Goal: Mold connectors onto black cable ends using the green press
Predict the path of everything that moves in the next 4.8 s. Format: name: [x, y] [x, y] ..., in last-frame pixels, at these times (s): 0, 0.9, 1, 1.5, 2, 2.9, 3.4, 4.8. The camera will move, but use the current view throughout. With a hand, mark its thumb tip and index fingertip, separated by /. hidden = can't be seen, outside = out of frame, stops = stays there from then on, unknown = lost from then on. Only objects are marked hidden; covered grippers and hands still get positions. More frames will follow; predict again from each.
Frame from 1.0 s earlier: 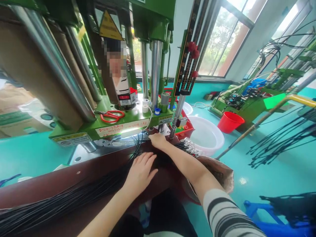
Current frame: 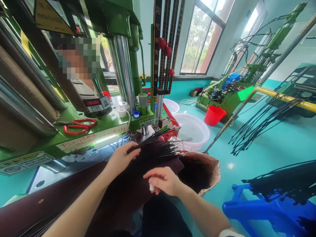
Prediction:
small bunch of black cables with metal plugs: [146, 142] [152, 146] [155, 155] [146, 183] [151, 182] [129, 186] [132, 187] [140, 183]
left hand: [141, 150]/[140, 151] [145, 156]/[144, 158] [147, 164]/[148, 167] [146, 192]/[153, 193] [154, 173]/[159, 177] [134, 175]/[136, 178] [139, 175]/[137, 181] [149, 171]/[144, 178]
right hand: [149, 179]/[143, 176] [162, 144]/[161, 136] [166, 138]/[163, 135] [137, 186]/[128, 185] [144, 164]/[133, 161] [144, 146]/[138, 144] [154, 167]/[150, 166] [154, 168]/[149, 163]

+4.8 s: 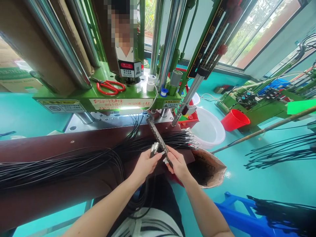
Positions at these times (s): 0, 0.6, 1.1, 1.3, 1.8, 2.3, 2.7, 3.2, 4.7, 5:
small bunch of black cables with metal plugs: [152, 160] [149, 159] [148, 164] [148, 166] [148, 169] [147, 171] [147, 175] [145, 178] [142, 180] [145, 181]
metal connector holder bar: [160, 141] [161, 141] [156, 142] [158, 141] [157, 143] [154, 144] [152, 145] [150, 148] [148, 150] [151, 150]
left hand: [163, 153]/[157, 157] [153, 144]/[149, 150] [158, 149]/[153, 153] [151, 143]/[151, 149] [151, 147]/[149, 153] [149, 148]/[147, 155] [147, 149]/[144, 160] [147, 150]/[140, 161] [140, 148]/[136, 160] [143, 149]/[139, 159]
right hand: [168, 152]/[163, 145] [169, 151]/[165, 145] [165, 155]/[161, 147] [166, 153]/[162, 146] [166, 153]/[161, 147] [163, 156]/[159, 149] [165, 156]/[159, 150] [163, 158]/[158, 151] [164, 159]/[157, 153] [169, 160]/[162, 152]

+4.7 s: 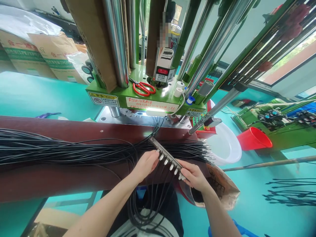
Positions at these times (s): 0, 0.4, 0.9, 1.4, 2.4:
small bunch of black cables with metal plugs: [158, 184] [160, 187] [174, 165] [169, 159] [166, 157]
metal connector holder bar: [167, 155] [170, 156] [175, 140] [166, 137] [165, 137]
left hand: [160, 152]/[154, 162] [163, 153]/[157, 162] [158, 163]/[161, 159] [155, 123]/[154, 121] [161, 120]/[164, 119]
right hand: [182, 169]/[174, 160] [186, 170]/[179, 160] [191, 146]/[187, 143] [182, 140]/[176, 139] [181, 131]/[177, 130]

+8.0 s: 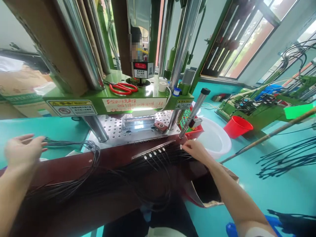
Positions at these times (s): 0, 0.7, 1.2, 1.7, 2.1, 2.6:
small bunch of black cables with metal plugs: [163, 171] [165, 162] stops
metal connector holder bar: [152, 149] [166, 144] stops
right hand: [181, 146]/[182, 150] [177, 156]/[173, 149] [176, 158]/[172, 151] stops

